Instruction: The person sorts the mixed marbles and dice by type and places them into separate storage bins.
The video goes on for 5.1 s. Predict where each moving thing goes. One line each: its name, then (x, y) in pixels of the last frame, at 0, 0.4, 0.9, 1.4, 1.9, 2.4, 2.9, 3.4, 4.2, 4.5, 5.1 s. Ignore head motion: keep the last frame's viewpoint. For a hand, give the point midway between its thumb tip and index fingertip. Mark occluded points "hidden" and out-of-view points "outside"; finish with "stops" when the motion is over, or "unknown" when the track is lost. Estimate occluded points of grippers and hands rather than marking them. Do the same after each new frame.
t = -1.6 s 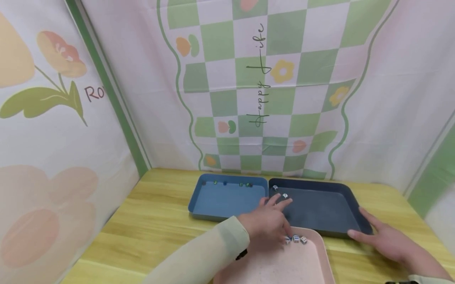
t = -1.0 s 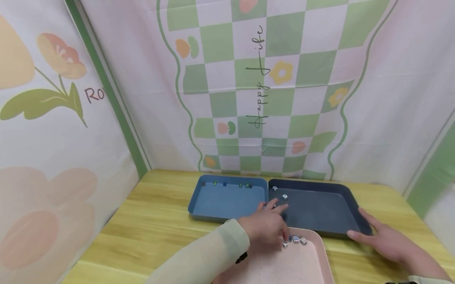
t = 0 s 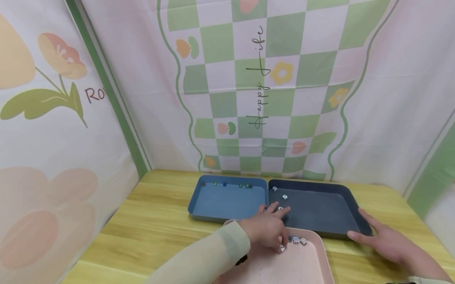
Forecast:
white die: (282, 248) (281, 247) (288, 231) (279, 206) (275, 206) (276, 211) (275, 223) stops
left hand: (294, 251) (293, 249) (298, 231) (289, 208) (286, 207) (288, 205) (286, 205) (289, 211) (300, 236) (300, 240) (300, 243)

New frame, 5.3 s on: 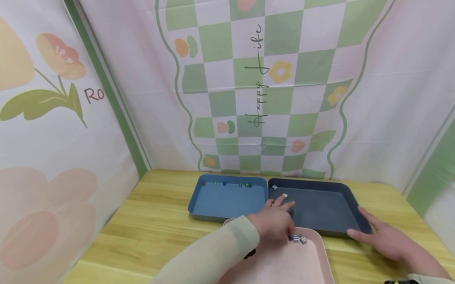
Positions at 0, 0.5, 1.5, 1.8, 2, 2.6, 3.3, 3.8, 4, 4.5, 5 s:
blue glass marble: (290, 238) hidden hidden (293, 233) (291, 224) (290, 218) (289, 211) stops
left hand: (300, 241) (296, 241) (300, 243) (304, 232) (301, 225) (294, 211) (297, 202) (299, 206) (296, 214) (296, 222) (297, 226)

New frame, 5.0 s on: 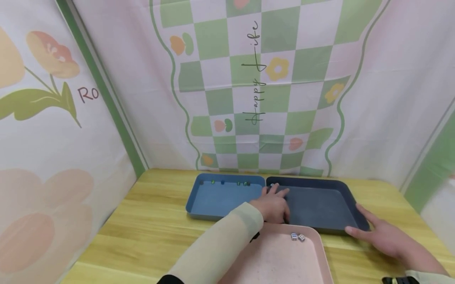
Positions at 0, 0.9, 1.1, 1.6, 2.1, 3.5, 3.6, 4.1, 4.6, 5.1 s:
white die: (294, 236) (294, 236) (294, 236) (294, 236) (294, 236) (294, 237) (293, 237) (289, 238) (290, 239) (293, 216)
left hand: (295, 224) (263, 192) (259, 192) (259, 187) (273, 188) (306, 239) (306, 239) (301, 241) (303, 241) (305, 218)

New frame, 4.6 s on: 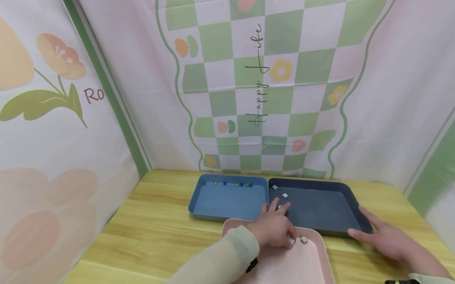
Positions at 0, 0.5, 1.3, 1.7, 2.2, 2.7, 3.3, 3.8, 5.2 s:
white die: (292, 241) (296, 218) (286, 203) (287, 211) stops
white die: (304, 240) (304, 240) (304, 240) (304, 240) (304, 240) (304, 240) (304, 241) (303, 240) (299, 229)
left hand: (305, 243) (307, 220) (298, 203) (301, 200) (310, 210) (317, 232) (316, 241) (315, 242) (309, 230)

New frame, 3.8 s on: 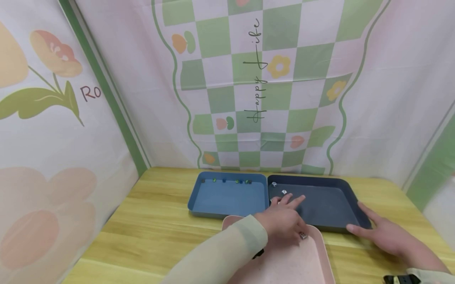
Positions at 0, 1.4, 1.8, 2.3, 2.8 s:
white die: (303, 235) (298, 224) (282, 194) (278, 190) (279, 200)
left hand: (314, 237) (308, 226) (294, 196) (290, 190) unknown

